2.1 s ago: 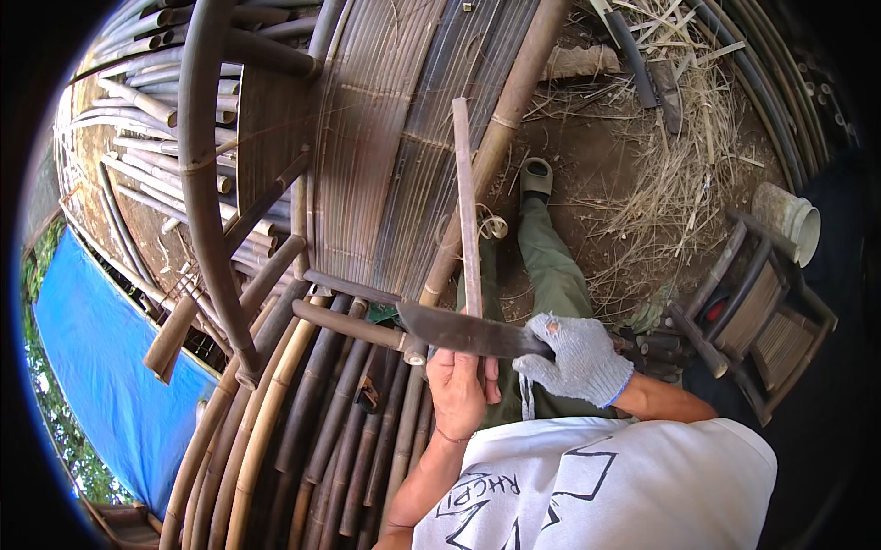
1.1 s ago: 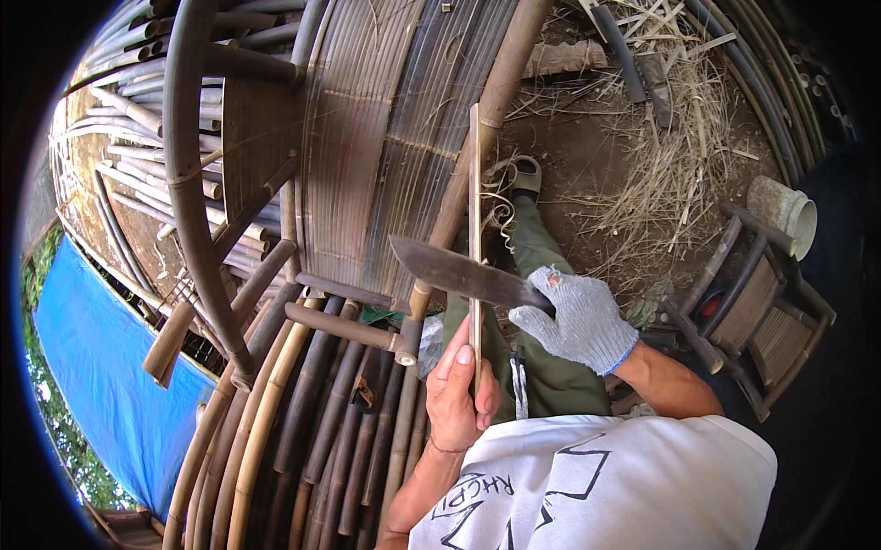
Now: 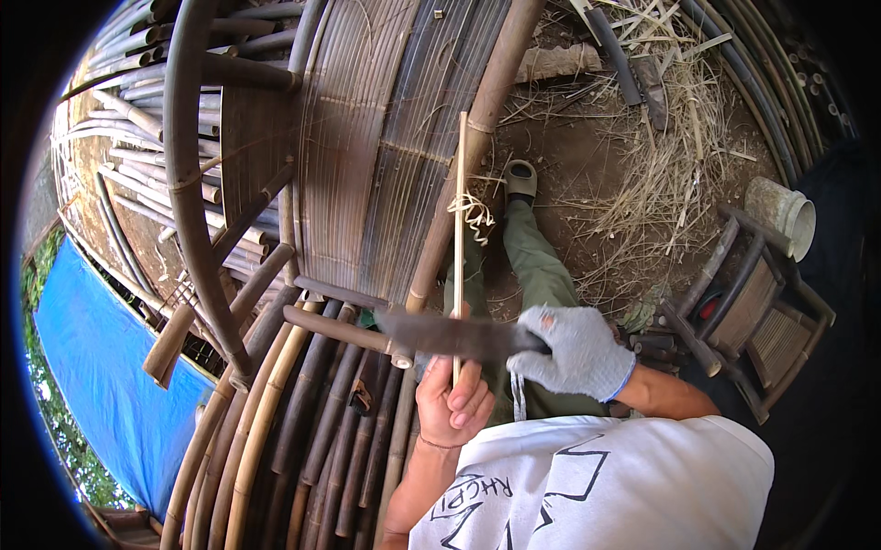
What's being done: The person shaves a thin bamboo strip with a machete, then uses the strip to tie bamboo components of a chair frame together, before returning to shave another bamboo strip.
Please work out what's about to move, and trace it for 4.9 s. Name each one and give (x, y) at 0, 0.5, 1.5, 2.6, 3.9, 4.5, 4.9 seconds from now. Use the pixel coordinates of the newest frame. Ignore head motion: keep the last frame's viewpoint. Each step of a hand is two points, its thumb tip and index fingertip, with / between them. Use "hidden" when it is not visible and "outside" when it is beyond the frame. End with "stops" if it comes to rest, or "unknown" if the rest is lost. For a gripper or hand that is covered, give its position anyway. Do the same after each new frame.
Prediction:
machete with wooden handle: (479, 338) (511, 211) (581, 140) (478, 93) (446, 65) stops
thin shaved bamboo strip: (458, 247) (499, 266) (451, 254) (354, 245) (218, 176) (220, 170) (216, 176)
left hand: (440, 347)/(460, 311) (466, 370)/(488, 334) (453, 339)/(464, 329) (362, 335)/(370, 324) (166, 265)/(170, 253) (172, 223)/(198, 222) (172, 225)/(193, 223)
right hand: (508, 362)/(535, 339) (539, 257)/(556, 260) (549, 175)/(544, 173) (485, 114)/(500, 102) (224, 136)/(231, 152) (227, 131)/(216, 114) (199, 136)/(206, 150)

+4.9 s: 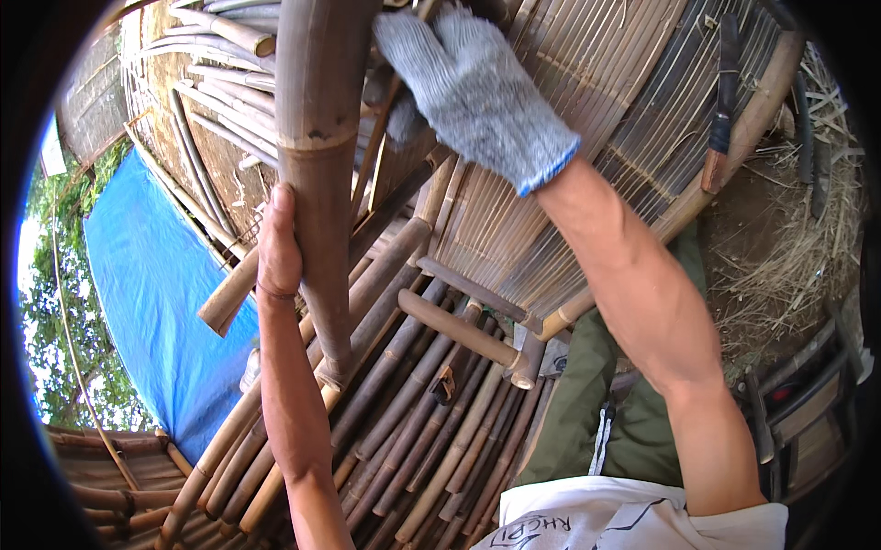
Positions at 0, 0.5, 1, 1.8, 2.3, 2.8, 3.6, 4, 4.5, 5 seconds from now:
machete with wooden handle: (724, 99) (724, 99) (743, 110) (556, 55) (623, 64) (698, 90) (698, 90) (698, 90) (694, 77) (685, 205)
thin shaved bamboo strip: (381, 124) (438, 27) (437, 32) (413, 53) (405, 62) (400, 96) (388, 137) (391, 106) (397, 56) (397, 56)
left hand: (274, 186)/(308, 181) (455, 56)/(416, 81) (455, 48)/(399, 85) (426, 74)/(385, 104) (412, 86)/(380, 81) (434, 47)/outside outside outside (366, 12)/outside (366, 215)/(270, 189)
right hand: (374, 40)/(374, 72) (481, 118)/(483, 92) (723, 138)/(746, 99) (638, 180)/(637, 84) (650, 157)/(673, 78) (570, 74)/(569, 53) (399, 6)/(355, 72) (372, 21)/(355, 60) (682, 146)/(722, 127) (679, 301)/(693, 277)

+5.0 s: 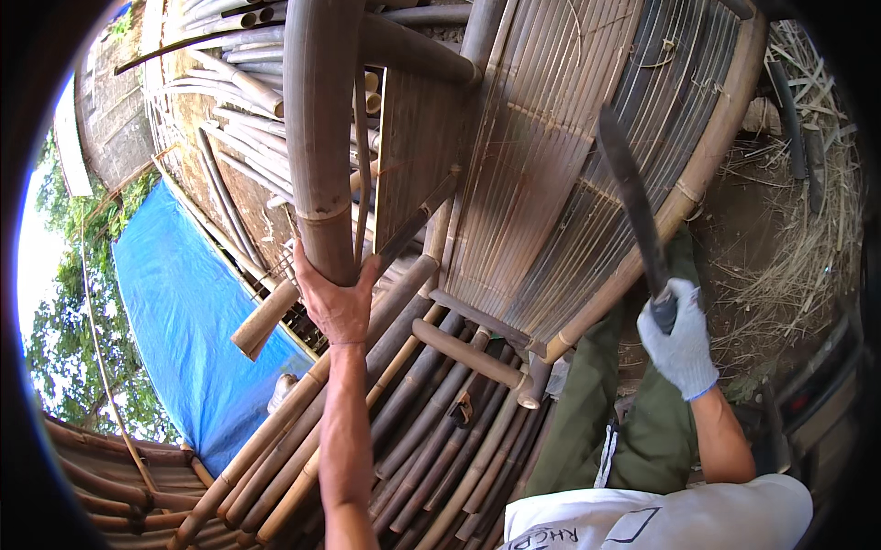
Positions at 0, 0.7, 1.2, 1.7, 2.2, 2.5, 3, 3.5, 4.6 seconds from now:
machete with wooden handle: (641, 227) (453, 311) (439, 318) (430, 309) (427, 310) (418, 318) (425, 312) (432, 314) (389, 217)
left hand: (368, 259)/(293, 241) (380, 162)/(289, 117) (373, 152)/(279, 107) (370, 144)/(272, 91) (369, 152)/(274, 110) (310, 331)/(320, 293) (382, 300)/(423, 305) (388, 298)/(401, 293) (358, 217)/(283, 215)
right hand: (645, 316)/(659, 292) (501, 360)/(510, 331) (472, 379)/(488, 356) (443, 345)/(445, 320) (440, 344)/(464, 335) (428, 354)/(438, 357) (447, 346)/(456, 342) (448, 353)/(478, 368) (378, 281)/(369, 276)

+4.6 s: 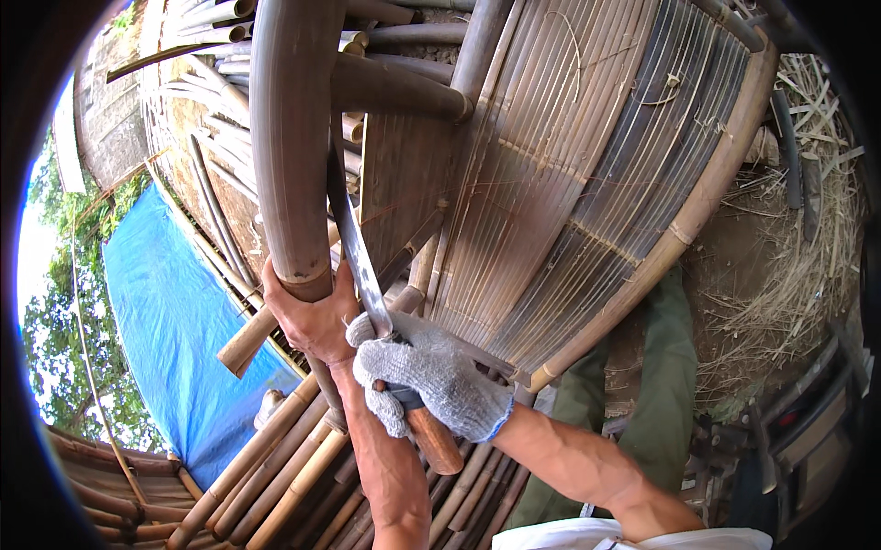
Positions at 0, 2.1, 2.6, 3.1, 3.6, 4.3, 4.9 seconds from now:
machete with wooden handle: (369, 289) (382, 336) (398, 340) (414, 306) (585, 244) (656, 50) (688, 103)
thin copper-coloured binding wire: (413, 206) (413, 206) (413, 206) (413, 206) (413, 206) (413, 206) (385, 294)
left hand: (341, 265)/(265, 263) (331, 363)/(319, 351) (367, 313)/(408, 314) (406, 351)/(416, 339) (404, 270)/(363, 259) (374, 239)/(366, 239) (417, 227)/(365, 206)
right hand: (360, 352)/(351, 342) (413, 364)/(419, 337) (439, 373)/(462, 363) (436, 343)/(467, 328) (610, 319)/(637, 293) (625, 119)/(643, 66) (481, 326)/(460, 312)

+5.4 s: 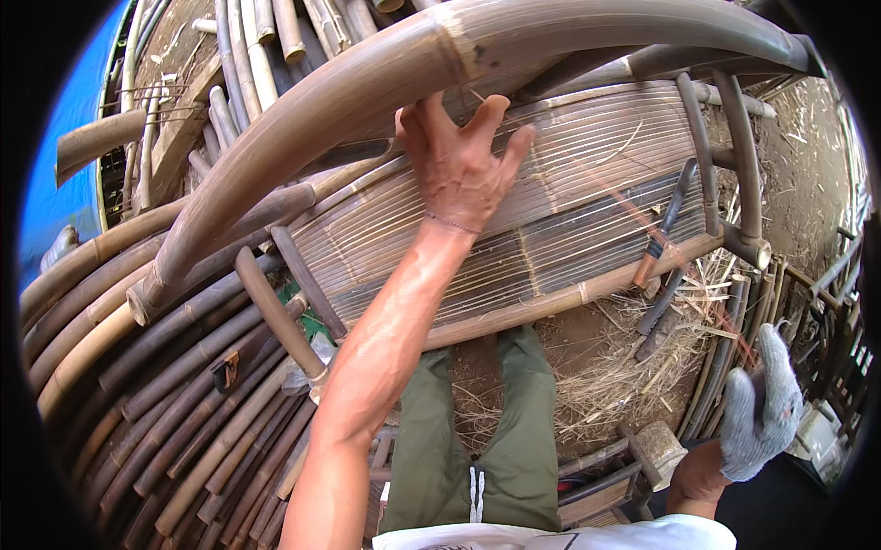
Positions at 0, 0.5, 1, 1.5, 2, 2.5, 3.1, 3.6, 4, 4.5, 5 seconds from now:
machete with wooden handle: (668, 223) (668, 223) (668, 223) (668, 223) (668, 223) (668, 223) (668, 223) (668, 223) (668, 223) (671, 215) (621, 190)
thin copper-coloured binding wire: (640, 220) (469, 99) (467, 101) (465, 103) (517, 121) (473, 111) (479, 105) (435, 138) (463, 134) (471, 123) (479, 113)
left hand: (523, 128)/(492, 95) (412, 108)/(409, 82) (426, 74)/(412, 78) (426, 125)/(418, 114) (420, 138)/(411, 120) (403, 107)/(403, 41) (413, 88)/(399, 56) (413, 88)/(393, 59) (416, 89)/(400, 67) (454, 89)/(405, 54) (461, 61)/(404, 35)
right hand: (733, 374)/(761, 342) (556, 75)/(564, 58) (453, 69)/(449, 63) (512, 121)/(533, 96) (580, 187)/(572, 191) (644, 260)/(651, 256) (543, 155)/(514, 148) (422, 231)/(419, 223) (516, 197)/(503, 186) (648, 242)/(683, 230) (625, 255)/(640, 223)

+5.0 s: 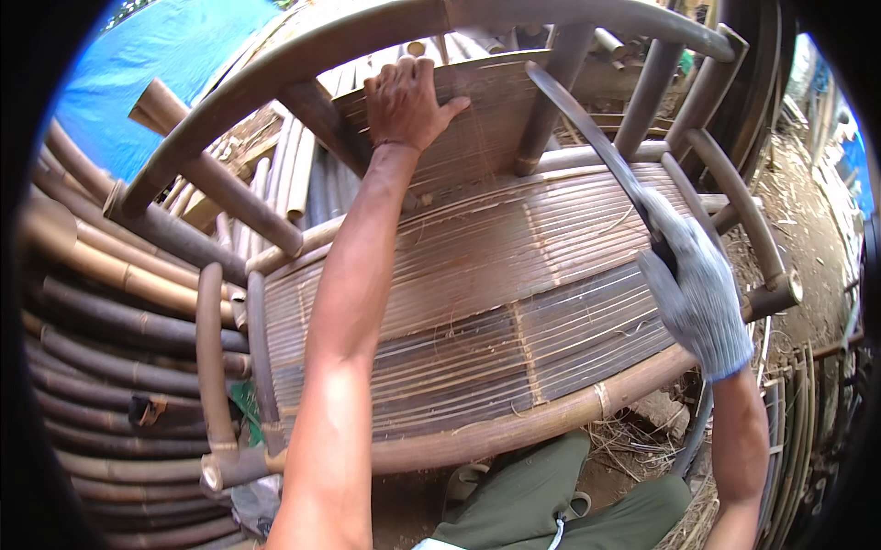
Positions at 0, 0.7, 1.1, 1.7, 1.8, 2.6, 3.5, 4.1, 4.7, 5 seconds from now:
machete with wooden handle: (619, 168) (565, 92) (787, 471) (664, 544) (663, 545) (707, 519) (658, 443) (716, 404) (697, 409) (723, 431)
dark split bamboo half-section: (692, 433) (692, 433) (692, 433) (686, 422) (685, 426) (701, 487) stops
thin grey-skinned bamboo strip: hidden hidden hidden hidden hidden (686, 419) (689, 409) (654, 432) (672, 440) (697, 381)
left hand: (462, 100)/(421, 65) (470, 96)/(436, 64) (571, 151)/(561, 115) (680, 434)/(672, 426) (681, 441)/(670, 423) (685, 443)/(672, 434) (653, 451)/(654, 447) (636, 466)/(636, 448) (649, 482)/(649, 462) (678, 450)/(680, 436)
right hand: (652, 252)/(652, 189) (597, 148)/(578, 100) (757, 491)/(773, 482) outside outside (679, 521)/(682, 520) (661, 465)/(670, 461) (712, 440)/(706, 444) (697, 436)/(694, 435) (713, 441)/(700, 446)

